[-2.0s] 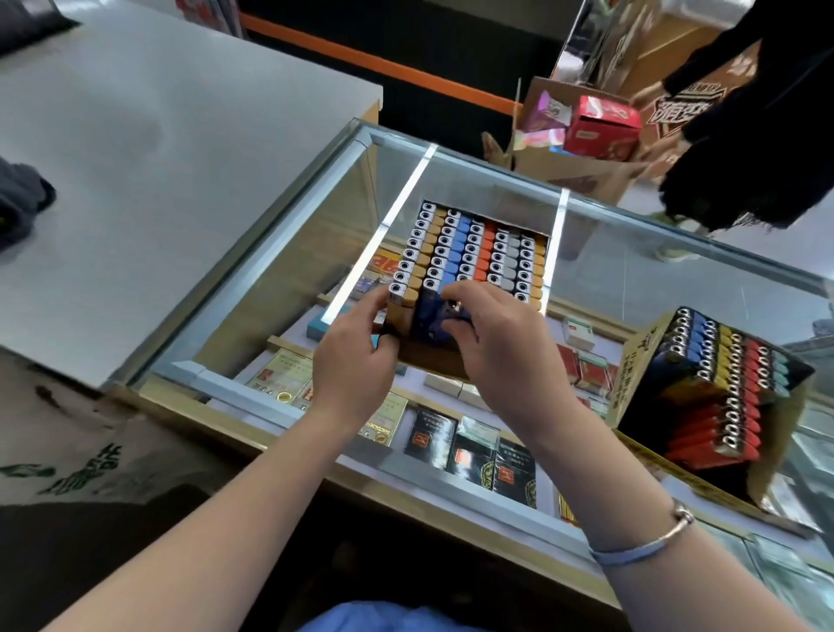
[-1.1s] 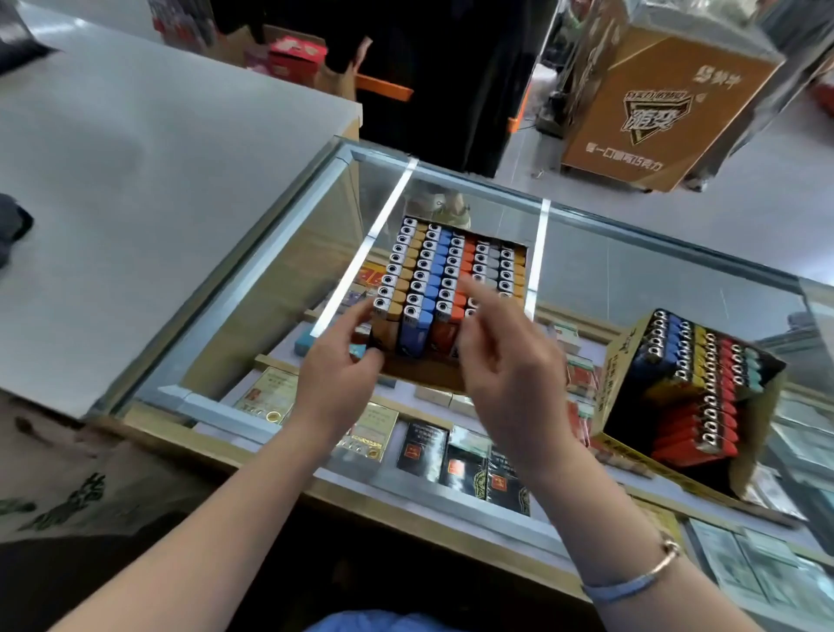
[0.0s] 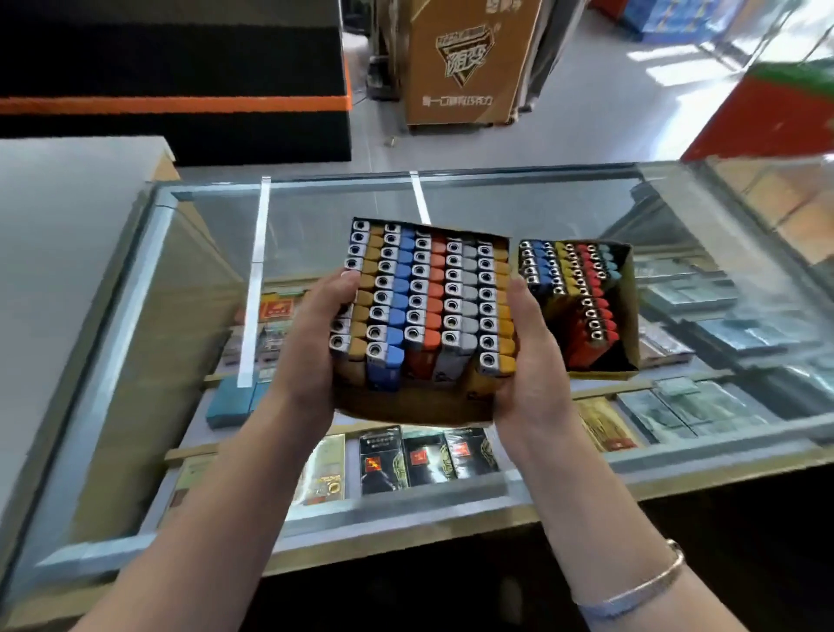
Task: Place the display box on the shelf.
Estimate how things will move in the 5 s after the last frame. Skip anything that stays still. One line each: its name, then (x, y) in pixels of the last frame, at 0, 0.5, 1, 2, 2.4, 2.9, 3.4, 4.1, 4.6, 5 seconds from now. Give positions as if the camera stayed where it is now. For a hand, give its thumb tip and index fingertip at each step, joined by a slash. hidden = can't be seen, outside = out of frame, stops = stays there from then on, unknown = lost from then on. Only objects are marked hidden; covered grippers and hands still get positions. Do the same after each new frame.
yellow and blue display box full of lighters: (422, 319) (833, 418) outside outside outside outside outside outside outside outside
left hand: (359, 276)/(395, 276) outside outside outside outside outside outside outside outside outside
right hand: (504, 279)/(463, 281) outside outside outside outside outside outside outside outside outside

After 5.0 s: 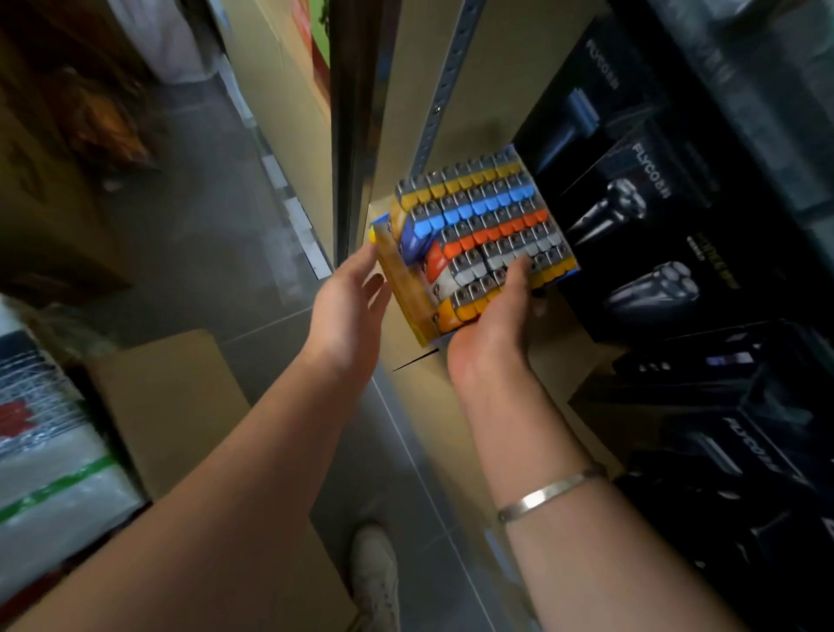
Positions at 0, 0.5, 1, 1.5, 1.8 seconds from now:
yellow and blue display box full of lighters: (474, 244) (485, 204) stops
left hand: (375, 251)/(384, 243) (399, 235)/(415, 226) (355, 346)/(363, 342) outside outside
right hand: (511, 256)/(508, 273) (529, 218)/(531, 232) (469, 303)/(441, 313) outside outside

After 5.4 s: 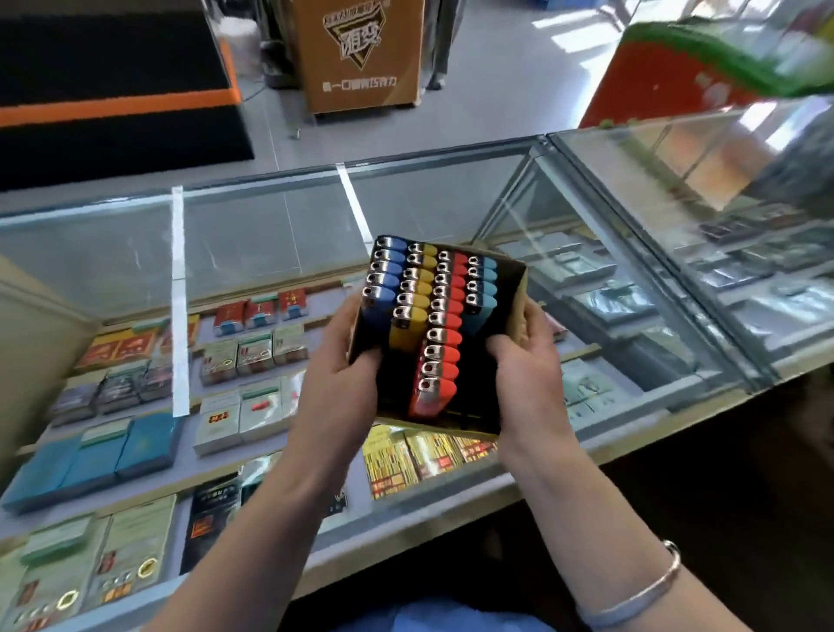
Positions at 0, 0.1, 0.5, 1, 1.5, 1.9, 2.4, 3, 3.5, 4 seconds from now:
half-empty yellow display box of lighters: (437, 334) (477, 339) (734, 426) outside outside outside outside outside outside outside
left hand: (379, 346)/(399, 287) (421, 357)/(442, 289) (675, 423)/(717, 362) outside outside outside outside outside outside outside
right hand: (482, 336)/(496, 283) (521, 349)/(544, 288) (776, 458)/(833, 402) outside outside outside outside outside outside outside

